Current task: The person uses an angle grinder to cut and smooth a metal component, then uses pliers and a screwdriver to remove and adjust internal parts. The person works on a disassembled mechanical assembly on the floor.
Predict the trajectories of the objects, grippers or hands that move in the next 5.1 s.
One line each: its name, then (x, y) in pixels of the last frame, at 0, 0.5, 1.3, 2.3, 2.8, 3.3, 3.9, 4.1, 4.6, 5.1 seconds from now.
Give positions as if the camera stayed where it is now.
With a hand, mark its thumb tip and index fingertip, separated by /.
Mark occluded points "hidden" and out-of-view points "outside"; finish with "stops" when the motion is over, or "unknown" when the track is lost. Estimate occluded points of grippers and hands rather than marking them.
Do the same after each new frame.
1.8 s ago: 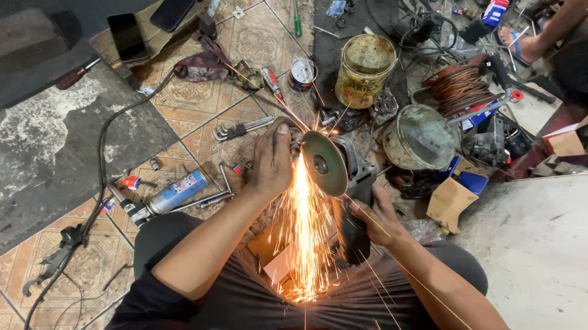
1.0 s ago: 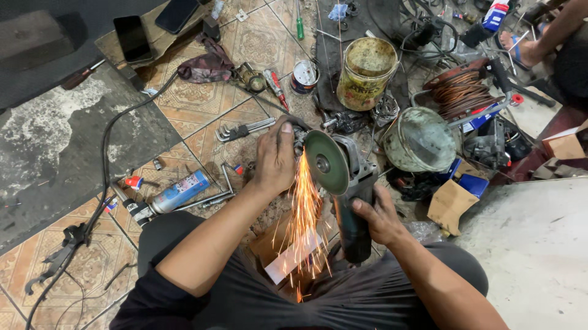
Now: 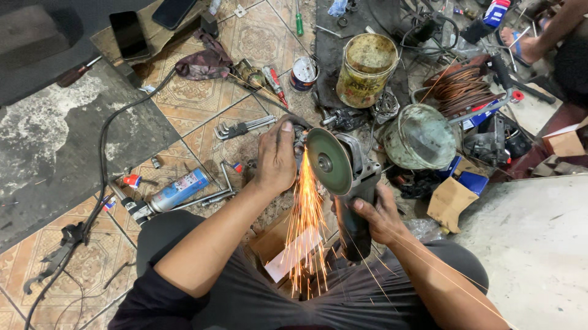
angle grinder with green disc: (351, 189) (343, 199) (344, 194) (342, 197) (342, 197) (343, 196) (342, 194) (342, 194) (342, 192) (346, 190)
black cylindrical solenoid component with metal terminals: (297, 138) (270, 133) (278, 137) (274, 137) (276, 137) stops
left hand: (286, 120)/(301, 127) (254, 112)/(274, 117) (264, 119)/(289, 126) (261, 117)/(282, 130) (263, 117)/(283, 128) (264, 116)/(280, 130) (263, 116)/(279, 131) (262, 115)/(277, 132) (264, 114)/(270, 136) (267, 118)/(287, 123)
right hand: (356, 205)/(347, 187) (350, 217)/(345, 195) (351, 211)/(350, 187) (343, 213)/(340, 193) (346, 212)/(344, 192) (346, 208)/(348, 186) (343, 209)/(340, 191) (344, 210)/(341, 191) (345, 206)/(344, 186) (351, 204)/(347, 184)

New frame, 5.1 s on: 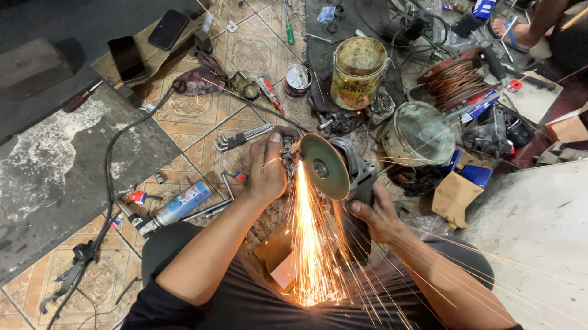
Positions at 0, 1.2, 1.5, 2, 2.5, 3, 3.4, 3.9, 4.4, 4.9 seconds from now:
angle grinder with green disc: (351, 192) (359, 195) (357, 195) (353, 196) (355, 197) (362, 192) (367, 181) (355, 170) (360, 164) (408, 164)
black cylindrical solenoid component with metal terminals: (288, 149) (281, 148) (284, 148) (285, 148) (285, 148) (282, 147) (283, 146) (311, 191) (313, 200) (275, 160)
left hand: (275, 134)/(293, 137) (272, 140)/(273, 131) (274, 141)/(276, 139) (271, 132)/(278, 150) (273, 133)/(285, 147) (265, 135)/(272, 131) (273, 130)/(278, 146) (330, 223)/(315, 195) (332, 224)/(312, 192) (268, 143)/(280, 155)
right hand: (357, 205)/(352, 186) (360, 208)/(354, 190) (355, 208)/(350, 193) (350, 208)/(348, 195) (351, 207)/(347, 191) (359, 208)/(353, 189) (374, 197)/(367, 174) (387, 153)/(362, 152) (390, 155)/(363, 152) (418, 161)/(404, 165)

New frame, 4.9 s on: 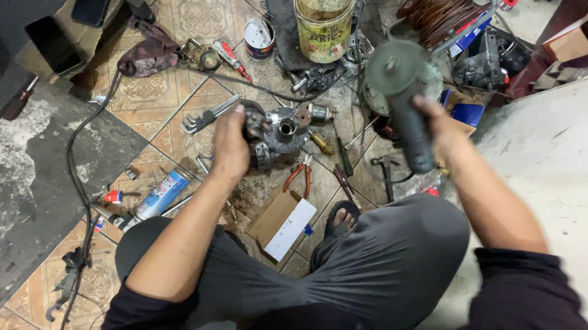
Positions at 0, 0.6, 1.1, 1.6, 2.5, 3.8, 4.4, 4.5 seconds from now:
angle grinder with green disc: (407, 101) (378, 147) (371, 159) (355, 177) stops
black cylindrical solenoid component with metal terminals: (252, 124) (234, 129) (233, 126) (242, 124) (230, 106) (215, 127) (206, 104) (211, 99)
orange-handled pliers: (300, 174) (300, 174) (300, 174) (298, 178) (317, 110) (284, 134) (278, 119) (284, 107)
left hand: (238, 105)/(257, 117) (221, 117)/(228, 118) (216, 113)/(237, 115) (219, 109)/(225, 104) (208, 93)/(229, 82) (189, 137)/(211, 107) (179, 85)/(211, 87) (190, 83)/(211, 83)
right hand: (417, 97)/(401, 105) (369, 151)/(352, 155) (349, 172)/(369, 172) (293, 198)/(296, 169) (349, 136)/(359, 113) (293, 150)/(295, 156) (290, 143)/(298, 129) (297, 126)/(304, 114)

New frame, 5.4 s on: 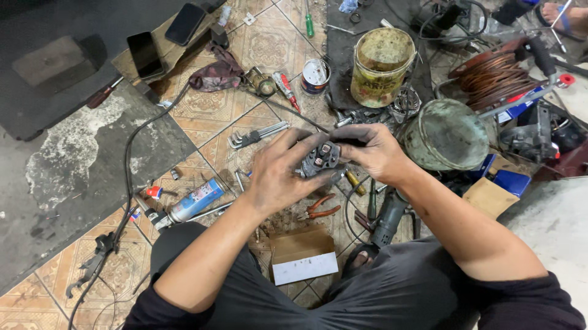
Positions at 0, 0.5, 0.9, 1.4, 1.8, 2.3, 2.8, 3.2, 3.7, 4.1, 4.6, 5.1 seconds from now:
black cylindrical solenoid component with metal terminals: (321, 156) (323, 156) (325, 157) (327, 160) (323, 157) (323, 157) (322, 158) (324, 160) (327, 166) (281, 126) (257, 115) (255, 111)
left hand: (332, 176)/(325, 135) (324, 175)/(321, 137) (324, 174)/(321, 136) (324, 182)/(323, 141) (327, 175)/(323, 137) (327, 177)/(325, 138) (328, 176)/(323, 137) (328, 178)/(321, 139) (339, 184)/(332, 148) (292, 138)/(280, 120) (272, 124)/(260, 107) (269, 116)/(257, 102)
right hand: (336, 150)/(327, 137) (331, 164)/(337, 140) (340, 160)/(342, 143) (329, 170)/(338, 146) (337, 150)/(326, 139) (329, 161)/(334, 149) (333, 162)/(330, 147) (336, 153)/(335, 134) (341, 135)/(322, 140) (351, 114)/(337, 119) (275, 150)/(280, 145) (274, 139)/(278, 136)

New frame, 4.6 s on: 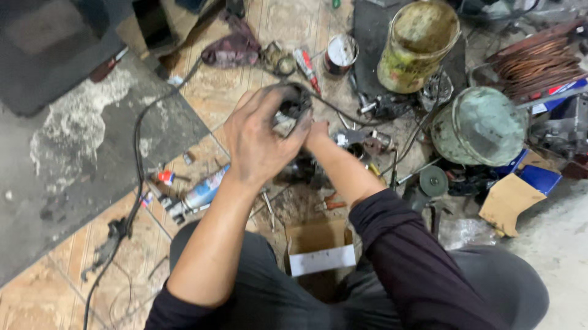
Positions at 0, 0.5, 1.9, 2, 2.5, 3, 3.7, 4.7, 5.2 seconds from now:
black cylindrical solenoid component with metal terminals: (290, 103) (287, 97) (332, 110) (333, 110) (335, 115) (338, 124) (260, 90) (237, 99) (192, 99)
left hand: (307, 113)/(294, 94) (303, 104)/(291, 87) (335, 113)/(333, 106) (336, 115)/(334, 108) (339, 119)/(337, 110) (346, 131)/(343, 120) (276, 87)/(272, 85) (254, 94)/(247, 95) (213, 91)/(204, 88)
right hand: (293, 134)/(297, 128) (293, 122)/(296, 119) (361, 119)/(364, 107) (362, 117)/(360, 107) (363, 122)/(358, 117) (367, 126)/(369, 129) (338, 43)/(334, 13) (310, 190)/(311, 183) (324, 189)/(323, 182)

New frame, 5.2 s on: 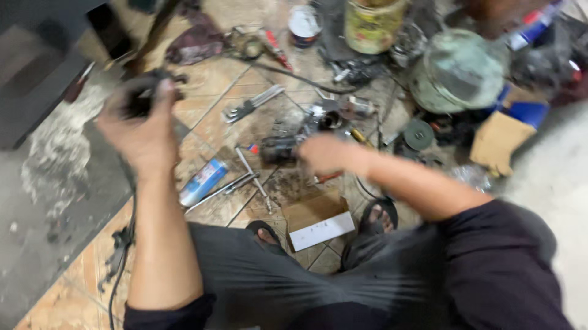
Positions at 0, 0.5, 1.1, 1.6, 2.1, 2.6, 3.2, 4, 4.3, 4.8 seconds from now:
black cylindrical solenoid component with metal terminals: (147, 94) (197, 79) (204, 76) (234, 58) (229, 60) (226, 62) (233, 56) (242, 9) (233, 22) (202, 45)
left hand: (166, 82)/(157, 81) (193, 79)/(198, 84) (223, 72)/(211, 64) (256, 56)/(248, 52) (248, 57)/(240, 53) (245, 61)/(236, 55) (252, 56)/(237, 51) (254, 11)/(241, 0) (241, 18)/(232, 17) (218, 34)/(213, 41)

